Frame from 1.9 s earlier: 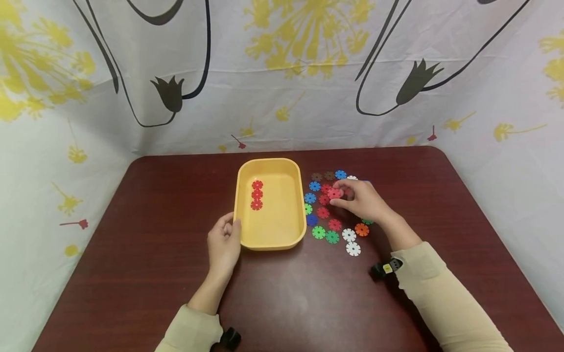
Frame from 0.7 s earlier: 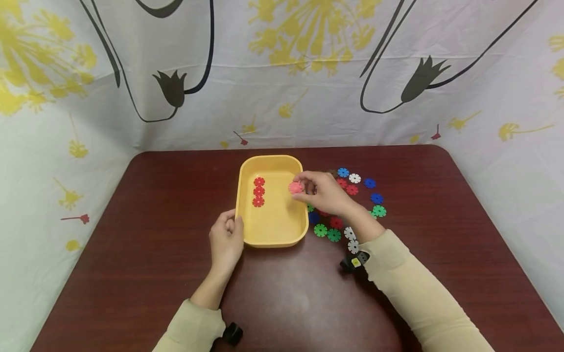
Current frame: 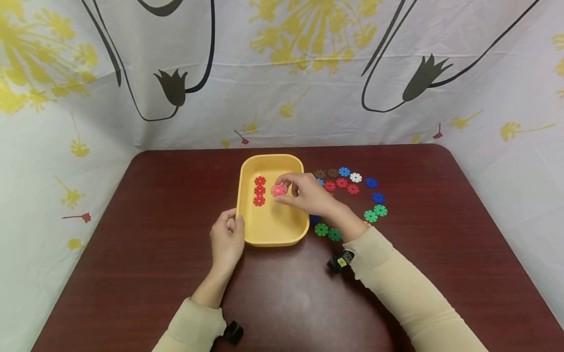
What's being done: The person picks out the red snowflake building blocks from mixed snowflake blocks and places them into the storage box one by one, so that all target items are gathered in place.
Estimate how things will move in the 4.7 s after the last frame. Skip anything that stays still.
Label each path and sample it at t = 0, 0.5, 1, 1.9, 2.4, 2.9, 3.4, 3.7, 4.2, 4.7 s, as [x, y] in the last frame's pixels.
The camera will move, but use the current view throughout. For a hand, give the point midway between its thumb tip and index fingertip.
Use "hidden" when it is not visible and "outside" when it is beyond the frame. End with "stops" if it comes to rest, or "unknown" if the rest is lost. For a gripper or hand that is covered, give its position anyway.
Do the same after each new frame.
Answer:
red snowflake block: [279, 191] [264, 196] [258, 207] [257, 212] stops
red snowflake block: [338, 222] [338, 222] [338, 222] [338, 222] [338, 222] [338, 222] [338, 223] [340, 210] stops
right hand: [280, 195] [265, 198] [261, 212] [264, 211] [279, 183] [316, 187] [337, 217] [344, 212] [345, 211] [350, 212]

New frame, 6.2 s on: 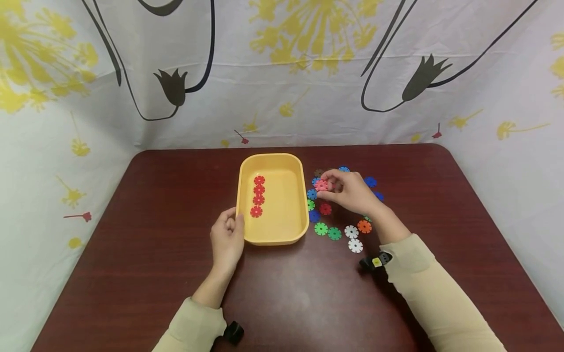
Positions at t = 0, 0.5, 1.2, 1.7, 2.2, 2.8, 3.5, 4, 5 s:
red snowflake block: [323, 185] [297, 188] [268, 206] [254, 223] stops
right hand: [323, 189] [298, 192] [270, 209] [257, 227] [260, 229] [273, 203] [319, 186] [328, 211] [339, 211]

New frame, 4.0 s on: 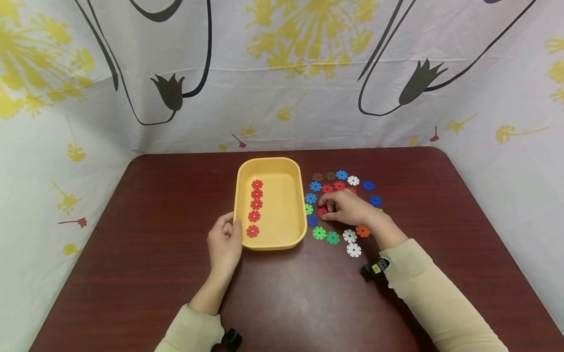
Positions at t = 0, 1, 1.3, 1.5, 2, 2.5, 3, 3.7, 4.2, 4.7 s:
red snowflake block: [323, 212] [334, 211] [335, 212] [331, 198] [295, 180] [266, 184] stops
right hand: [326, 215] [337, 214] [337, 214] [332, 202] [296, 183] [270, 184] [273, 187] [293, 168] [318, 185] [331, 207]

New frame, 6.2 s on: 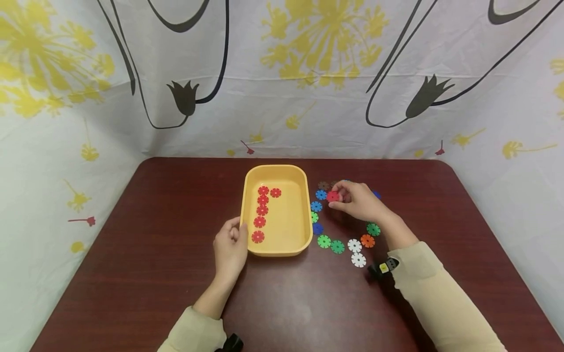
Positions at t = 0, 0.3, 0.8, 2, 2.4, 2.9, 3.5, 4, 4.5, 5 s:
red snowflake block: [334, 197] [322, 190] [297, 188] [274, 199] stops
right hand: [336, 200] [323, 192] [298, 190] [277, 202] [276, 194] [303, 173] [334, 198] [337, 207] stops

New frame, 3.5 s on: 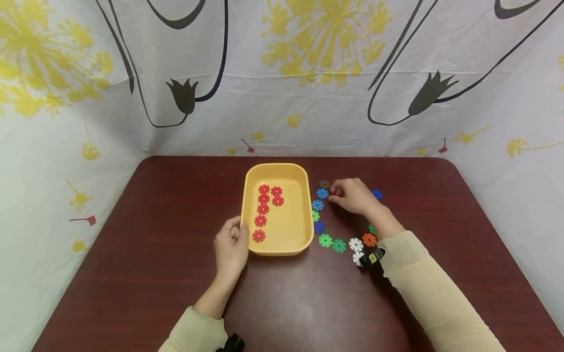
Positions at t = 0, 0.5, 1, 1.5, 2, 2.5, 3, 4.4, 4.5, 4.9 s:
red snowflake block: hidden [333, 203] [334, 204] [336, 205] [323, 188] [293, 190] [276, 200] [276, 210] stops
right hand: [336, 196] [339, 206] [339, 206] [338, 207] [323, 191] [294, 193] [276, 204] [306, 182] [312, 181] [336, 181]

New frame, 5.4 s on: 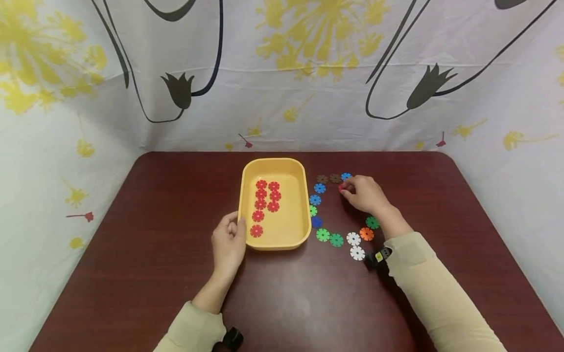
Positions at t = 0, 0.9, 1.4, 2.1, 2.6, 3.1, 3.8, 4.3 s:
red snowflake block: [343, 188] [339, 198] [340, 201] [318, 190] [296, 195] [278, 201] [272, 210] [272, 215]
right hand: [347, 190] [343, 200] [341, 203] [318, 193] [296, 198] [277, 205] [275, 214] [273, 211]

